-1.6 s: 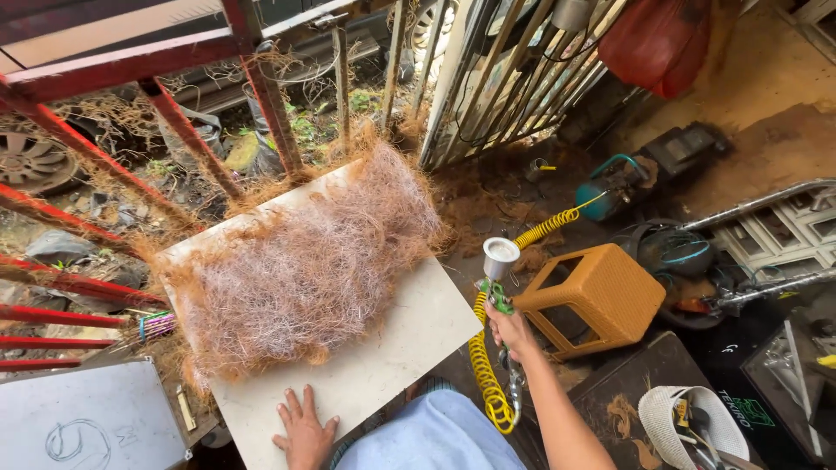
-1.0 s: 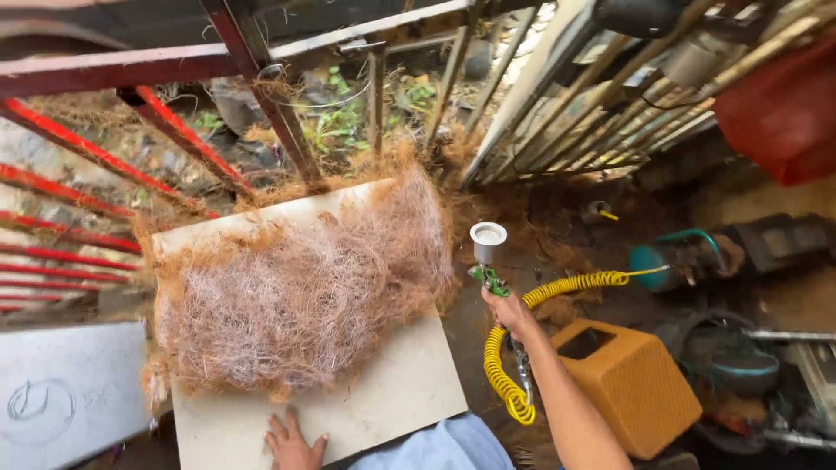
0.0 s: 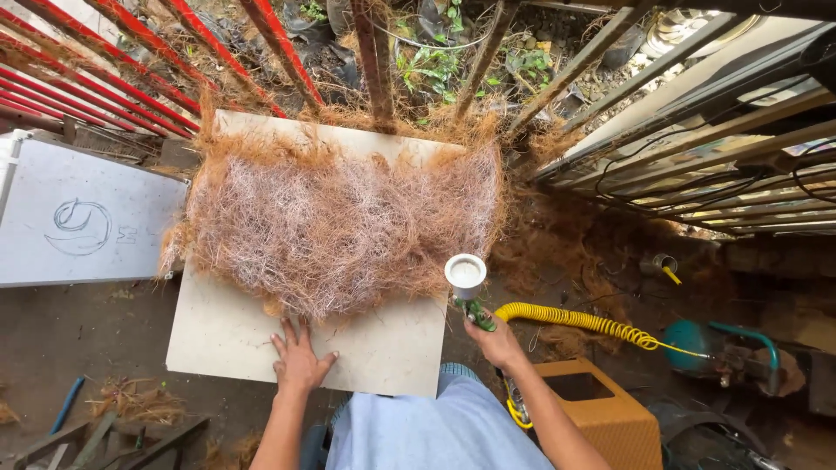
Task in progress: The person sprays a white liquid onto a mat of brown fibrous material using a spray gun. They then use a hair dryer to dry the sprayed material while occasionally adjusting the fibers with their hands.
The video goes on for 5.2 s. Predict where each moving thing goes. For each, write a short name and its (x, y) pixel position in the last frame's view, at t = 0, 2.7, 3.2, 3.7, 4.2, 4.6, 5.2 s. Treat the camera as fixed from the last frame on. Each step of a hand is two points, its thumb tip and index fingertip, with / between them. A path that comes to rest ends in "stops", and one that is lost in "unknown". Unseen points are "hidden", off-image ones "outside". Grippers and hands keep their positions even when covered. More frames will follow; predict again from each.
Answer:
green spray gun with metal cup and yellow hose: (472, 300) outside outside outside outside hidden hidden
black hair dryer: outside outside outside outside outside (787, 224) (531, 311)
right hand: (466, 322)/(469, 328) outside outside outside outside outside (609, 335)/(583, 309)

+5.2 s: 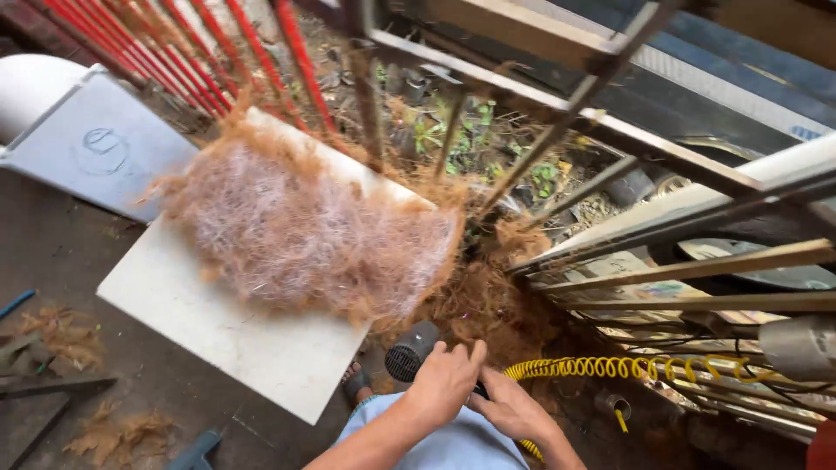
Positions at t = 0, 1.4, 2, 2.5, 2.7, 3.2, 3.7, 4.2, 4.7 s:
black hair dryer: (421, 359) (458, 269) (456, 266) (458, 282) (462, 285) (415, 282) (384, 280) (376, 275) (342, 246)
brown fiber mat: (313, 228) (301, 229) (281, 219) (286, 222) (287, 225) (282, 241) stops
left hand: (462, 384)/(480, 342) (300, 288)/(294, 302) (267, 285)/(260, 292) (375, 317)/(367, 325) (370, 331)/(367, 329) (331, 332)/(330, 335) (305, 321)/(303, 323) (290, 320)/(296, 325) (310, 334)/(308, 337)
right hand: (459, 392)/(454, 365) (464, 305)/(453, 313) (455, 302)/(445, 310) (460, 319)/(450, 325) (467, 319)/(458, 326) (428, 311)/(426, 324) (398, 308)/(400, 319) (389, 304)/(391, 317) (350, 278)/(350, 290)

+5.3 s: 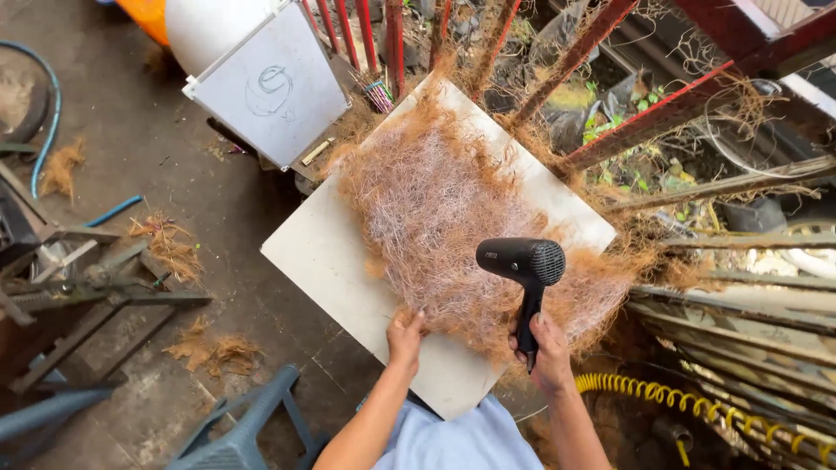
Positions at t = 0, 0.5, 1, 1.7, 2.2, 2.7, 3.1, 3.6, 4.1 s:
black hair dryer: (525, 268) (495, 275) (511, 277) (483, 223) (465, 204) (464, 215) (551, 314) (522, 333) (502, 283)
left hand: (420, 310)/(415, 304) (434, 315)/(429, 314) (435, 330)/(429, 322) (349, 188)/(338, 192) (366, 191)/(356, 175) (348, 193)/(343, 188) (370, 253)/(369, 254) (383, 263)/(376, 253) (368, 251)/(379, 252)
right hand: (535, 312)/(517, 319) (507, 320)/(492, 322) (518, 323)/(503, 323) (490, 270)/(477, 273) (478, 251)/(461, 256) (473, 259)/(459, 267) (550, 360)/(534, 354) (526, 379)/(510, 375) (507, 329)/(487, 334)

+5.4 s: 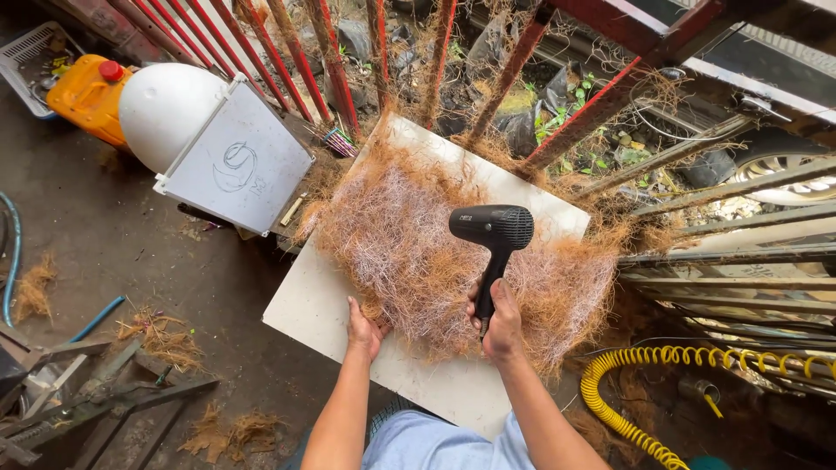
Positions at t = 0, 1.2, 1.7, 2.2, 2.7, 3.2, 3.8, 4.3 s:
black hair dryer: (495, 235) (473, 229) (459, 228) (467, 223) (433, 238) (422, 252) (465, 211) (483, 221)
right hand: (500, 279)/(480, 283) (479, 270)/(462, 278) (468, 270)/(451, 280) (475, 264)/(455, 270) (449, 279)/(438, 290) (438, 290)/(431, 303) (471, 252)/(453, 258) (489, 258)/(474, 267)

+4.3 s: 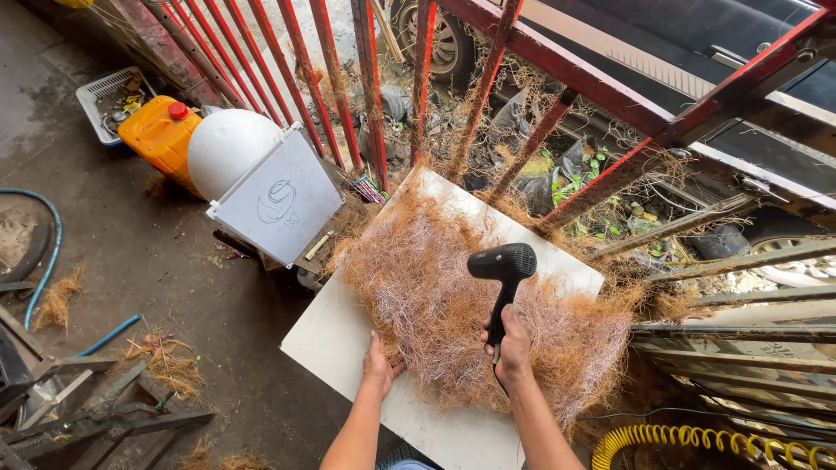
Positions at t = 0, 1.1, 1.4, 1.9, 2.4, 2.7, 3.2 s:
black hair dryer: (504, 270) (569, 323) (535, 353) (586, 309) (580, 315) (588, 328) (620, 312)
left hand: (371, 331)/(374, 335) (367, 333)/(372, 332) (413, 355)/(396, 358) (477, 401)/(451, 397) (506, 406)/(507, 410) (505, 406)/(506, 408) (532, 413)/(499, 410)
right hand: (509, 306)/(493, 314) (571, 362)/(556, 369) (556, 393)/(549, 404) (602, 350)/(582, 359) (605, 349)/(593, 361) (616, 356)/(599, 369) (637, 345)/(621, 356)

